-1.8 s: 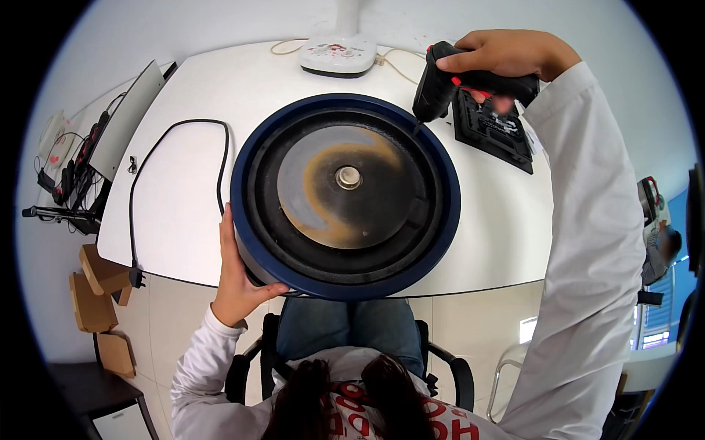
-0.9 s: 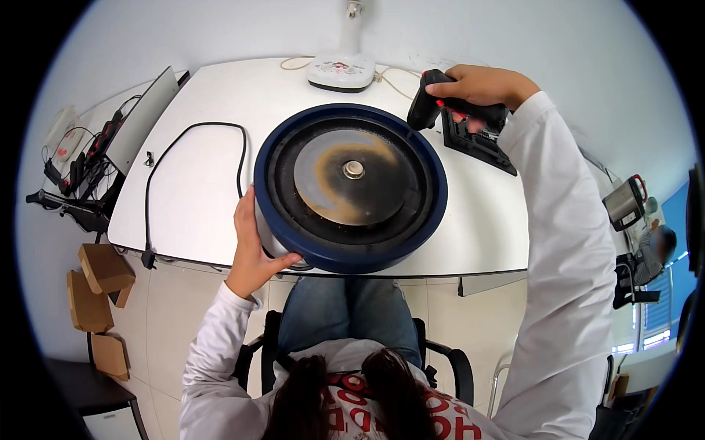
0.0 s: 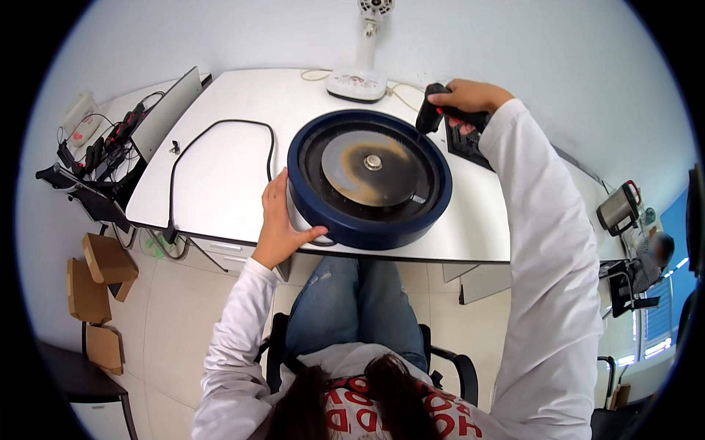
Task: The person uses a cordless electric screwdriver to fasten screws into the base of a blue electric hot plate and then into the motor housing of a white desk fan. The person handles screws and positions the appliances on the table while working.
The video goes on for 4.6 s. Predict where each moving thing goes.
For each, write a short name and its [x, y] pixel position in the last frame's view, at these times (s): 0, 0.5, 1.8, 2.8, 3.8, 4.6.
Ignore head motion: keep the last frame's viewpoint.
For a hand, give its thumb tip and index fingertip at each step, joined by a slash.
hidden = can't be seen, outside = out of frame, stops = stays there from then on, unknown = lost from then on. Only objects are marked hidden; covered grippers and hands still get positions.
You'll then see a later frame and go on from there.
blue round electric hot plate: [370, 178] [370, 176] [370, 181] [363, 171] [355, 171] [368, 169]
black and red cordless screwdriver: [443, 102] [513, 136] [491, 201] hidden hidden hidden
metal screwdriver bit: [419, 137] [448, 120] [455, 185] hidden hidden hidden
left hand: [327, 231]/[285, 168] [333, 245]/[288, 175] [338, 258]/[285, 186] [351, 257]/[312, 190] [353, 254]/[318, 189] [352, 251]/[312, 182]
right hand: [431, 98]/[445, 114] [532, 124]/[514, 139] [500, 183]/[504, 176] [331, 131]/[330, 128] [327, 144]/[319, 139] [374, 101]/[365, 87]

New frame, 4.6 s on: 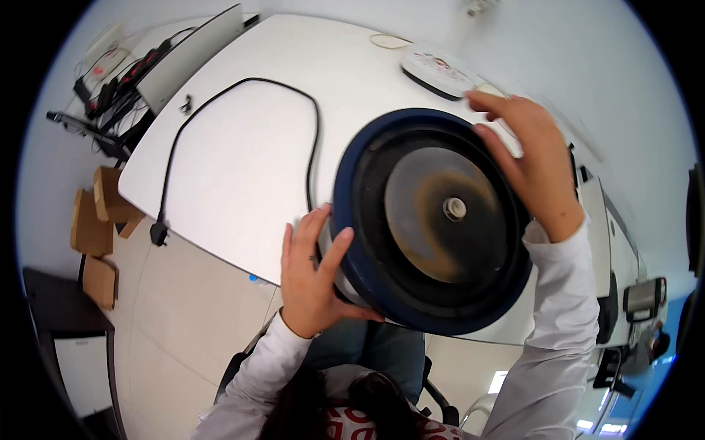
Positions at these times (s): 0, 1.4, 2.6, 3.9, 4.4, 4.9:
blue round electric hot plate: [438, 220] [420, 221] [410, 220] [408, 220] [409, 221] [415, 219]
black and red cordless screwdriver: hidden [590, 197] [490, 135] [478, 123] [475, 116] [452, 83]
metal screwdriver bit: hidden [526, 147] [389, 139] [381, 142] [383, 142] [372, 140]
right hand: [483, 127]/[478, 100] [603, 237]/[593, 219] [507, 167]/[512, 144] [497, 157]/[513, 131] [496, 140]/[508, 123] [475, 97]/[491, 89]

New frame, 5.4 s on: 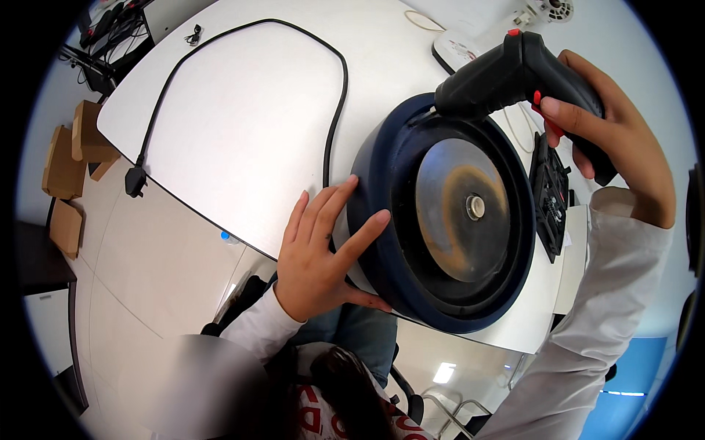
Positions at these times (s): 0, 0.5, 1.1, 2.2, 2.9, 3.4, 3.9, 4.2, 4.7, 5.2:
black and red cordless screwdriver: [515, 75] [512, 73] [503, 64] [497, 55] [494, 64] [495, 88] [534, 101] hidden [548, 200] [551, 267]
metal screwdriver bit: [419, 118] [420, 119] [419, 119] [420, 120] hidden hidden hidden [435, 118] [435, 118] [447, 49]
left hand: [386, 310]/[391, 211] [385, 308]/[395, 213] [385, 311]/[391, 211] [385, 308]/[389, 209] [377, 286]/[378, 197] [380, 283]/[376, 195] [379, 279]/[377, 190] [379, 285]/[375, 196] [403, 160]/[407, 104] [468, 66]/[459, 68]
right hand: [542, 105]/[546, 87] [537, 101]/[541, 85] [538, 91]/[538, 49] [527, 88]/[542, 84] [506, 96]/[514, 85] [501, 130]/[515, 119] [539, 136]/[549, 126] unknown

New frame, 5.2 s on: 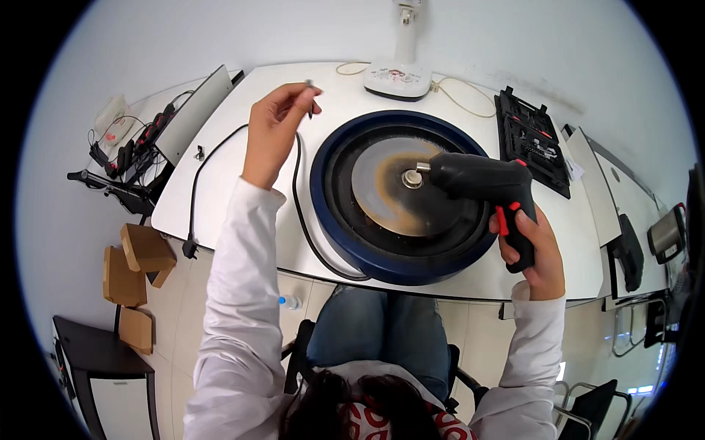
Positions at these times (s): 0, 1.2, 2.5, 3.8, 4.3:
black and red cordless screwdriver: [498, 185] [475, 263] [539, 273] [538, 269] [515, 266]
metal screwdriver bit: [311, 99] [377, 263] [516, 208] [513, 215] [520, 222]
left hand: [323, 100]/[329, 102] [392, 252]/[416, 234] [348, 246]/[327, 214] [388, 229]/[390, 190] [281, 218]/[287, 198]
right hand: [522, 210]/[500, 199] [508, 284]/[472, 266] [539, 308]/[522, 290] [526, 287]/[536, 280] [505, 292]/[527, 278]

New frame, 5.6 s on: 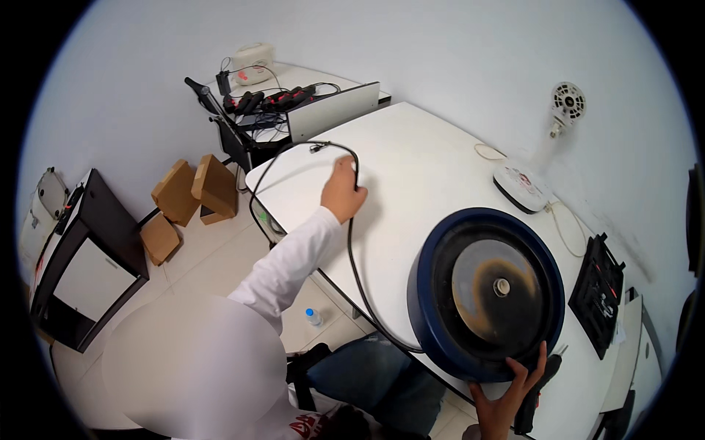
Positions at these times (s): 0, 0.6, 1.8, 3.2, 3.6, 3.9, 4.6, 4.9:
blue round electric hot plate: [488, 295] [447, 246] [412, 147] [434, 126] stops
black power cord with plug: [347, 150] [430, 81] [400, 127] [398, 122] [396, 130] [409, 125] [459, 78] [474, 113]
left hand: [358, 186]/[353, 160] [376, 109]/[419, 78] [418, 188]/[436, 169] [404, 203]/[416, 170] [382, 200]/[394, 166] [275, 216]/[269, 209] [385, 103]/[375, 105] [412, 107]/[402, 107]
right hand: [473, 387]/[511, 362] [443, 326]/[475, 305] [414, 185]/[425, 169] [453, 153]/[450, 152] [457, 155]/[444, 160] [458, 153]/[443, 157] [465, 147]/[444, 150] [473, 153]/[451, 152]

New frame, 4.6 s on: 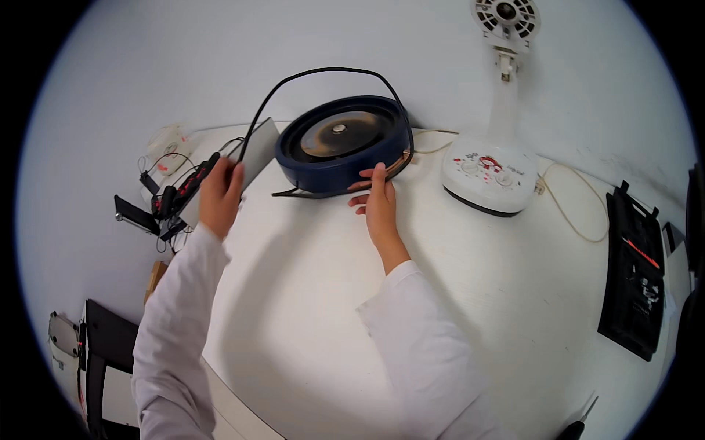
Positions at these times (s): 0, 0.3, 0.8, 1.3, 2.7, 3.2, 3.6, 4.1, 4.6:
white desk fan: [491, 165] [491, 165] [491, 165] [491, 164] [492, 164] [491, 165] [492, 178] [492, 224] [485, 307]
black power cord with plug: [331, 69] [391, 100] [417, 106] stops
left hand: [242, 166]/[236, 173] [302, 136]/[293, 142] [313, 155]/[327, 143] [450, 172]/[434, 152] [466, 169]/[442, 151] [464, 171]/[443, 152] [462, 191]/[443, 167] [456, 248]/[435, 213] [432, 339]/[412, 289]
right hand: [382, 162]/[361, 176] [403, 161]/[375, 172] [383, 163]/[365, 189] [531, 180]/[549, 178] [532, 181]/[538, 176] [529, 180]/[535, 177] [532, 197]/[539, 191] [536, 250]/[545, 239] [530, 328]/[543, 312]

